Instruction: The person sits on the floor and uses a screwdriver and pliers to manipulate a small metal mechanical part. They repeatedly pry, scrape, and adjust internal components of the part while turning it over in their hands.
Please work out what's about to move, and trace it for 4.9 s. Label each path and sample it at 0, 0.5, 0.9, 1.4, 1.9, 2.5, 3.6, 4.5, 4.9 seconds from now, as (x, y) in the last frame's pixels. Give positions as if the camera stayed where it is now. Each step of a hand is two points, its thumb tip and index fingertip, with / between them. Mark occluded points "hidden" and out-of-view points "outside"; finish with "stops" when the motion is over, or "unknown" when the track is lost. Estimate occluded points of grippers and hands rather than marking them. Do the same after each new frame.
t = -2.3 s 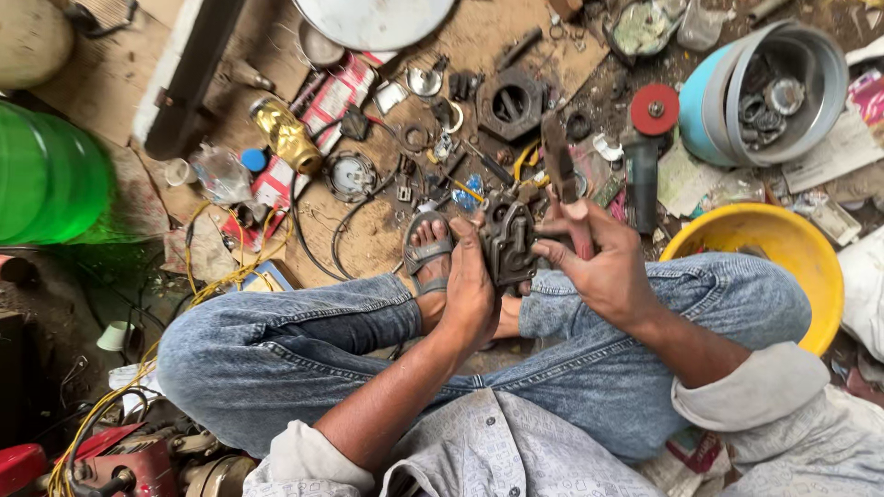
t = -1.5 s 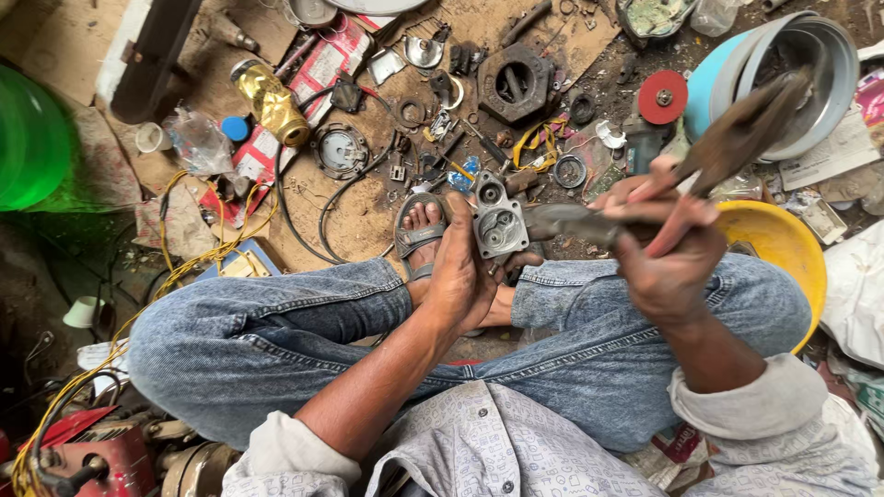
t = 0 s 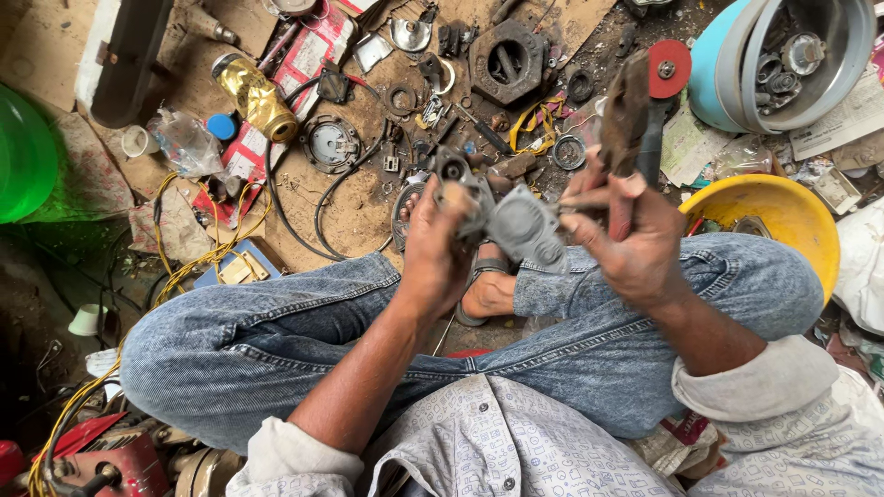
small grey metal housing: (463, 193) (431, 196) (432, 220) (440, 211) (451, 203) (445, 203) (440, 217) (441, 262) (448, 203)
red-handled pliers: (624, 145) (510, 141) (494, 131) (523, 175) (509, 195) (499, 189) (494, 202) (515, 221) (534, 182)
left hand: (464, 194)/(477, 167) (383, 183)/(440, 156) (379, 203)/(440, 178) (390, 175)/(460, 184) (428, 183)/(470, 183) (426, 224)/(453, 182) (408, 202)/(442, 226) (440, 187)/(480, 232) (486, 217)/(455, 163)
right hand: (565, 220)/(574, 192) (522, 168)/(534, 157) (502, 157)/(514, 147) (532, 236)/(504, 191) (520, 237)/(499, 209) (529, 232)/(521, 192) (516, 222)/(529, 198) (534, 235)/(555, 195) (545, 201)/(564, 181)

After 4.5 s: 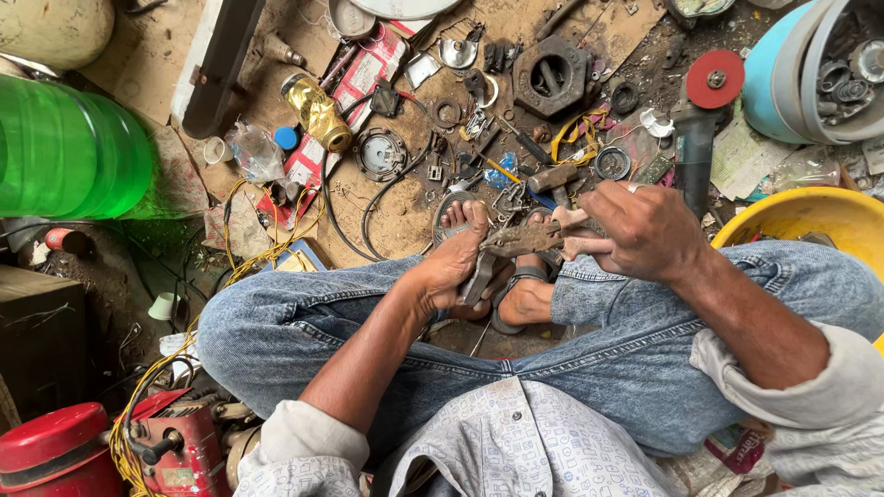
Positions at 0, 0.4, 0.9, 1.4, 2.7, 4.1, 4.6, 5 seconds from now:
small grey metal housing: (478, 272) (486, 213) (467, 219) (466, 222) (463, 222) (484, 204) (480, 207) (485, 216)
red-handled pliers: (550, 235) (569, 197) (561, 207) (542, 208) (543, 218) (544, 209) (565, 192) (575, 198)
left hand: (480, 200)/(516, 246) (522, 227)/(495, 177) (473, 206)/(479, 200) (456, 183)/(467, 207) (435, 180)/(444, 225) (474, 203)/(488, 213) (471, 218)/(488, 194) (493, 231)/(491, 190)
right hand: (568, 248)/(589, 210) (580, 216)/(599, 197) (581, 230)/(583, 204) (563, 235)/(552, 173) (564, 238)/(567, 210) (550, 248)/(520, 239) (583, 203)/(572, 226) (567, 235)/(558, 222)

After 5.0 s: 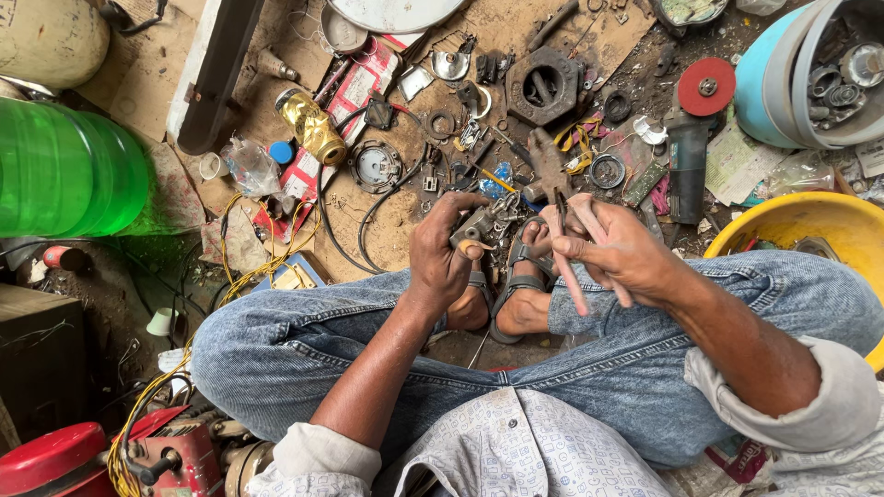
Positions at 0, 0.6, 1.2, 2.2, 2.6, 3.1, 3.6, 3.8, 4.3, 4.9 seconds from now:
red-handled pliers: (564, 207) (540, 224) (536, 231) (526, 233) (525, 225) (521, 231) (525, 245) (525, 239) (532, 227) (539, 228)
left hand: (479, 246)/(479, 202) (510, 251)/(472, 189) (502, 251)/(470, 191) (468, 242)/(456, 211) (463, 239)/(460, 209) (470, 233)/(455, 202) (476, 239)/(465, 206) (478, 238)/(465, 205) (483, 234)/(463, 199) (471, 235)/(458, 194)
right hand: (557, 245)/(548, 231) (569, 277)/(530, 253) (554, 277)/(537, 240) (547, 265)/(534, 238) (543, 255)/(534, 234) (542, 262)/(531, 221) (546, 289)/(529, 252) (549, 286)/(528, 250) (535, 259)/(527, 234) (540, 265)/(528, 242)

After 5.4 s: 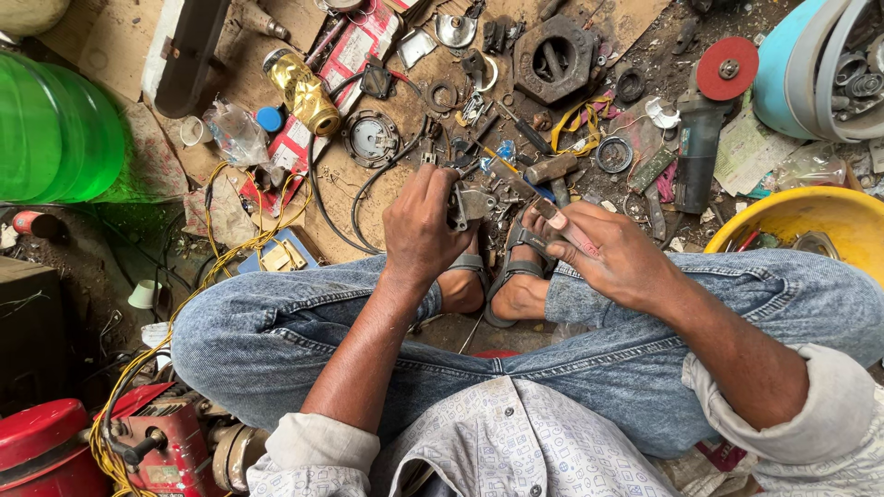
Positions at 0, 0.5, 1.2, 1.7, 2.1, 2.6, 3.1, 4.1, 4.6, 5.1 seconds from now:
small grey metal housing: (464, 206) (462, 202) (461, 220) (467, 194) (433, 191) (478, 208) (499, 206) (501, 214) (501, 217) (482, 216)
red-handled pliers: (547, 211) (543, 213) (535, 242) (552, 213) (587, 200) (539, 216) (571, 205) (551, 202) stops
left hand: (477, 210)/(454, 177) (471, 204)/(450, 173) (467, 220)/(452, 187) (482, 206)/(458, 181) (356, 167)/(462, 176) (418, 173)/(494, 189) (447, 189)/(525, 186) (449, 191)/(507, 165) (449, 189)/(499, 174) (433, 184)/(476, 173)
right hand: (548, 252)/(548, 225) (550, 250)/(557, 221) (558, 287)/(552, 260) (556, 249)/(563, 237) (573, 244)/(555, 217) (521, 279)/(519, 241) (541, 247)/(547, 213) (539, 246)/(537, 233) (535, 249)/(540, 238) (538, 244)/(533, 233)

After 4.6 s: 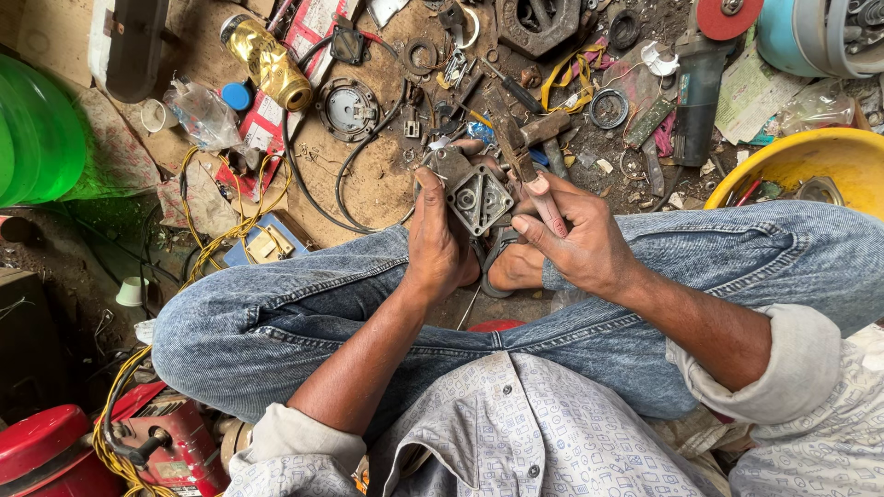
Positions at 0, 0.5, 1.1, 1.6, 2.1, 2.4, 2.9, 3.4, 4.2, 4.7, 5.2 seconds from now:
small grey metal housing: (477, 196) (459, 194) (379, 182) (364, 176) (380, 163) (380, 177) (429, 225) (462, 234) (466, 236) (483, 247) (494, 247)
red-handled pliers: (529, 177) (533, 178) (575, 132) (574, 138) stops
blue and yellow screwdriver: (491, 130) (491, 130) (491, 130) (491, 130) (510, 106) (493, 76) (720, 186) (666, 228) (625, 224) (610, 167) (588, 150)
left hand: (417, 172)/(472, 149) (403, 166)/(451, 148) (305, 167)/(358, 135) (287, 156)/(341, 120) (306, 140)/(361, 108) (314, 156)/(369, 120) (349, 181)/(439, 150) (385, 184)/(482, 165) (398, 196)/(475, 175) (425, 197)/(504, 191) (453, 188)/(521, 193)
right hand: (517, 227)/(522, 214) (518, 223)/(513, 211) (567, 138)/(574, 119) (508, 118)/(514, 109) (477, 97)/(482, 88) outside (659, 118)/(661, 95) (563, 254)/(561, 237) (538, 259)/(536, 244) (544, 217)/(535, 213) (548, 202)/(538, 211)

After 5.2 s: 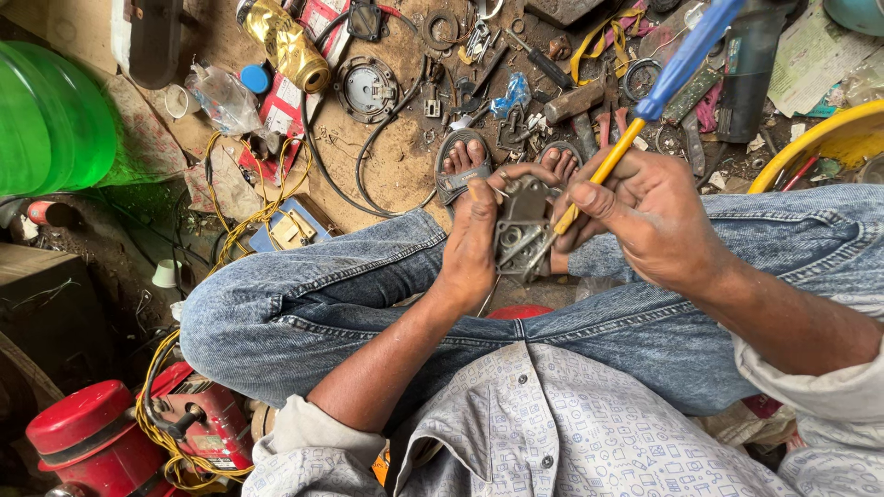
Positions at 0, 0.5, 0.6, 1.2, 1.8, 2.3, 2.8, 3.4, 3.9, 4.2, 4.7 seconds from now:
small grey metal housing: (522, 239) (506, 229) (505, 229) (516, 231) (524, 241) (507, 231) (502, 230) (505, 236) (494, 228) (486, 225) (497, 233)
blue and yellow screwdriver: (630, 134) (673, 198) (670, 212) (662, 161) (623, 139) (686, 179) (688, 189) (685, 209) (658, 285) (672, 299) (706, 256)
left hand: (479, 179)/(553, 180) (445, 171)/(514, 156) (444, 171)/(515, 158) (454, 181)/(530, 167) (479, 185)/(547, 182) (447, 169)/(514, 152) (437, 167)/(523, 164) (439, 173)/(530, 173) (424, 180)/(511, 165) (415, 173)/(499, 162) (417, 183)/(514, 166)
right hand: (582, 191)/(570, 200) (575, 239)/(576, 222) (570, 250)/(571, 231) (583, 206)/(574, 205) (570, 192)/(560, 201) (593, 230)/(586, 213) (587, 236)/(585, 218) (581, 248)/(579, 235) (549, 280)/(554, 263) (558, 286)/(559, 272) (591, 264)/(591, 252)

